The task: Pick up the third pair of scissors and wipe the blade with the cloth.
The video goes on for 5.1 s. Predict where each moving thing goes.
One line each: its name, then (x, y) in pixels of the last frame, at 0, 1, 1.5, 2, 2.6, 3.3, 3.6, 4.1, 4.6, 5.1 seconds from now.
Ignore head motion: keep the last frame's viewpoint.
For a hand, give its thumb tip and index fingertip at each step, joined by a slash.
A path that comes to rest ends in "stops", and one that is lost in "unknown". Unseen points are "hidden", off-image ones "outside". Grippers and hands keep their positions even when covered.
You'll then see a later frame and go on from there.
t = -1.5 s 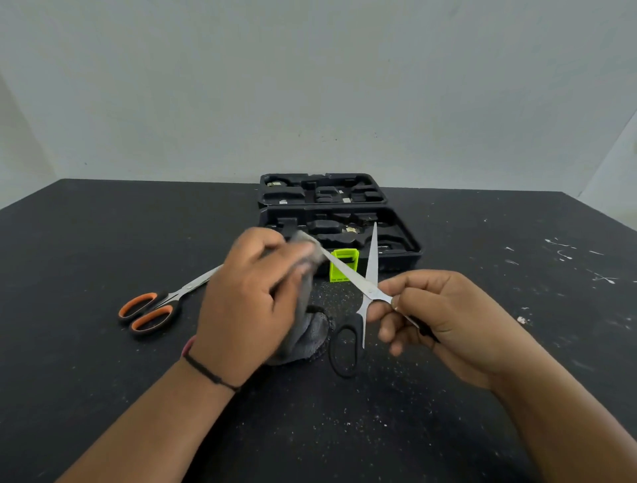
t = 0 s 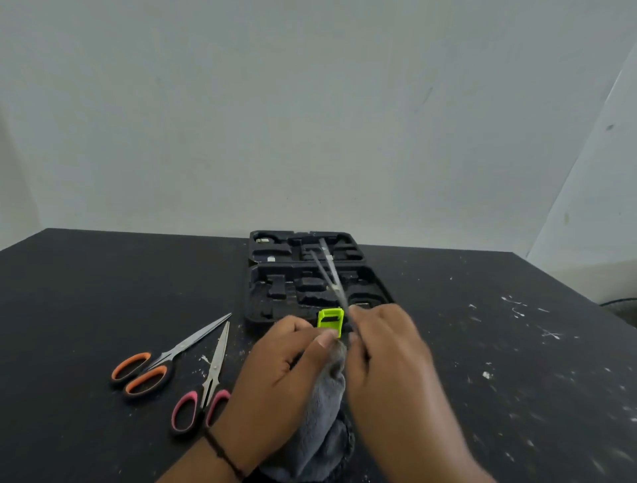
black-handled scissors: (338, 292) (264, 309) (296, 331) (291, 346) (298, 351) (295, 347) (298, 350) (304, 361) stops
grey cloth: (318, 418) (306, 407) (409, 402) (344, 408) (352, 409) (351, 372) (325, 348) (322, 353) (325, 353) (328, 356)
left hand: (332, 333)/(340, 353) (273, 299)/(284, 313) (324, 354)/(315, 358) (299, 355)/(303, 371) (299, 361)/(296, 355) (311, 361)/(290, 359) (314, 365)/(290, 365) (322, 373)/(295, 374) (321, 368)/(295, 376) (321, 370)/(295, 380)
right hand: (349, 324)/(334, 318) (334, 342)/(342, 362) (384, 312)/(385, 308) (309, 388)/(313, 371) (318, 392)/(323, 372) (328, 357)/(316, 326) (328, 352)/(319, 341) (330, 359)/(326, 362) (339, 363)/(333, 358) (342, 358)/(334, 357)

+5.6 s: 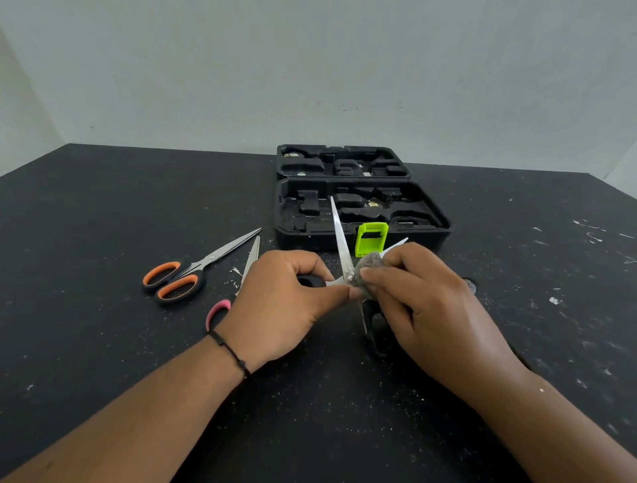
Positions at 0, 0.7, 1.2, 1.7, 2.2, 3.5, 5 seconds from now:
grey cloth: (367, 269) (371, 269) (368, 269) (367, 268) (392, 249) (408, 245) (416, 240)
right hand: (376, 280)/(366, 279) (382, 273)/(370, 267) (387, 274)/(382, 271) (377, 277)/(368, 277) (393, 267)/(386, 268) (409, 257)/(399, 251) (415, 247)/(405, 240)

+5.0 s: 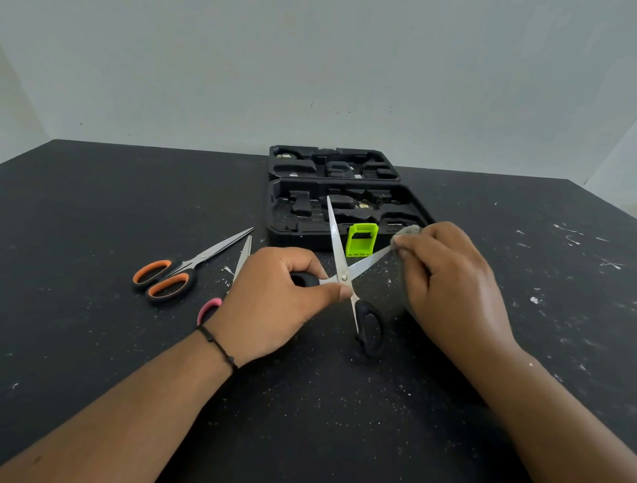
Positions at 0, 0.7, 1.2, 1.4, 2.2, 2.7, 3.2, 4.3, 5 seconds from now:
black-handled scissors: (343, 278) (343, 276) (340, 278) (342, 282) (341, 274) (347, 258) (332, 237) (368, 254) (361, 259)
grey cloth: (404, 241) (455, 369) (363, 268) (457, 364) (405, 303) (401, 313) (342, 327) (311, 335) (313, 343)
left hand: (355, 285)/(328, 294) (355, 287)/(327, 294) (354, 289)/(327, 294) (356, 291)/(327, 296) (351, 289)/(322, 291) (366, 282)/(343, 278) (358, 261)/(329, 263) (349, 256)/(348, 236) (339, 247)/(339, 240)
right hand: (404, 247)/(394, 241) (389, 258)/(369, 255) (378, 293)/(358, 279) (418, 273)/(391, 268) (389, 258)/(373, 252) (367, 246)/(372, 243) (327, 239)/(322, 252) (374, 259)/(369, 278) (365, 263)/(369, 291)

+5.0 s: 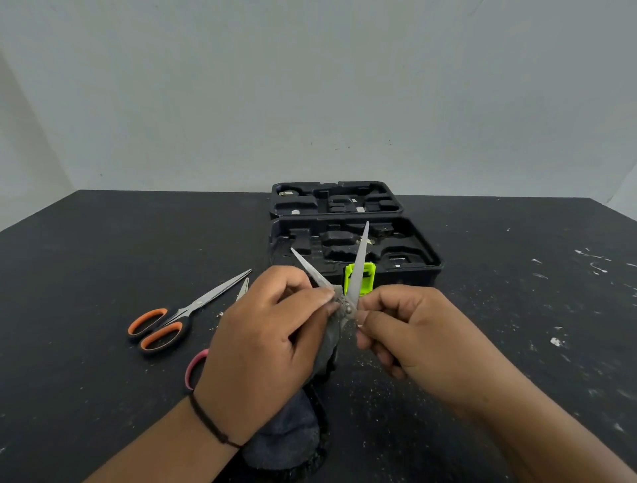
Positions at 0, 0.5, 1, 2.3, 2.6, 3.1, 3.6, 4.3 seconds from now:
grey cloth: (299, 403) (297, 401) (298, 394) (299, 397) (300, 408) (298, 393) (295, 391) (287, 381)
left hand: (325, 296)/(327, 288) (328, 300)/(327, 299) (324, 295)/(317, 297) (325, 290)/(319, 292) (328, 291)/(322, 295) (328, 293)/(326, 289) (323, 288)/(328, 285) (311, 284)/(315, 279)
right hand: (354, 312)/(357, 344) (353, 319)/(352, 342) (351, 316)/(352, 343) (355, 314)/(351, 340) (353, 313)/(351, 341) (357, 315)/(354, 338) (364, 318)/(363, 344) (370, 320)/(365, 343)

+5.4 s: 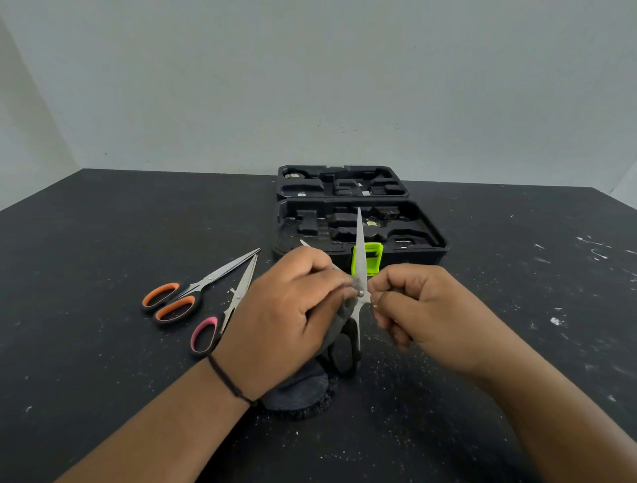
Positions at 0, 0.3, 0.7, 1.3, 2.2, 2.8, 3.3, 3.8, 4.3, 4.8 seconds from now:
black-handled scissors: (361, 294) (364, 293) (364, 292) (365, 295) (369, 296) (369, 292) (366, 294) (364, 275) (367, 283) (373, 279)
grey cloth: (309, 370) (308, 359) (306, 353) (296, 348) (290, 348) (277, 328) (301, 354) (309, 358) (286, 340) (306, 379)
left hand: (346, 278)/(352, 274) (335, 268)/(341, 264) (333, 266)/(340, 263) (323, 260)/(324, 256) (312, 252)/(318, 252) (280, 233)/(290, 239) (329, 259)/(333, 257) (329, 257)/(338, 254) (285, 244)/(296, 250) (338, 265)/(349, 259)
right hand: (378, 297)/(372, 314) (379, 296)/(373, 312) (379, 297)/(376, 316) (377, 296)/(375, 317) (378, 295)/(376, 318) (379, 293)/(381, 318) (375, 293)/(374, 316) (380, 286)/(378, 309) (387, 296)/(393, 321) (382, 287)/(386, 295)

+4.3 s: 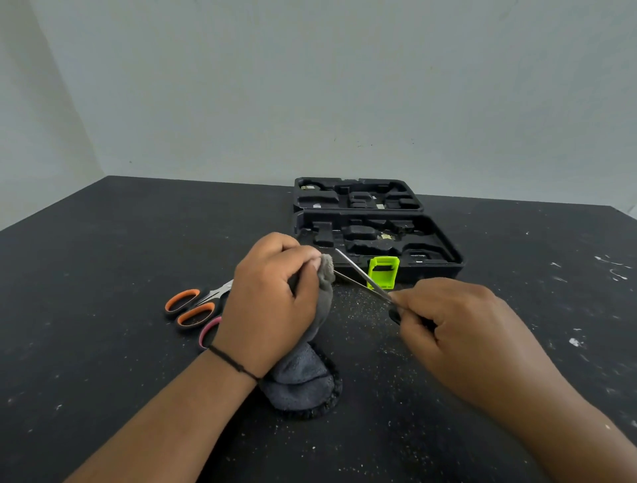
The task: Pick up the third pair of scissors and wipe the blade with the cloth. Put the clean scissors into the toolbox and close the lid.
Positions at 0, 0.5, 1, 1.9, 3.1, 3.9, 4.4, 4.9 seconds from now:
black-handled scissors: (386, 297) (393, 294) (399, 310) (291, 265) (309, 346) stops
grey cloth: (306, 351) (327, 391) (307, 343) (165, 391) (536, 304) (549, 303) (632, 258) (580, 334)
left hand: (306, 256)/(317, 262) (360, 279)/(370, 273) (311, 255)/(319, 253) (202, 227)/(212, 253) (512, 180)/(491, 185) (547, 179)/(524, 167) (554, 236)/(583, 169) (517, 218)/outside
right hand: (406, 311)/(412, 336) (402, 302)/(407, 310) (405, 321)/(408, 315) (300, 276)/(281, 286) (536, 207)/(518, 223) (560, 270)/(579, 290) (622, 186)/(593, 182) (623, 244)/(580, 236)

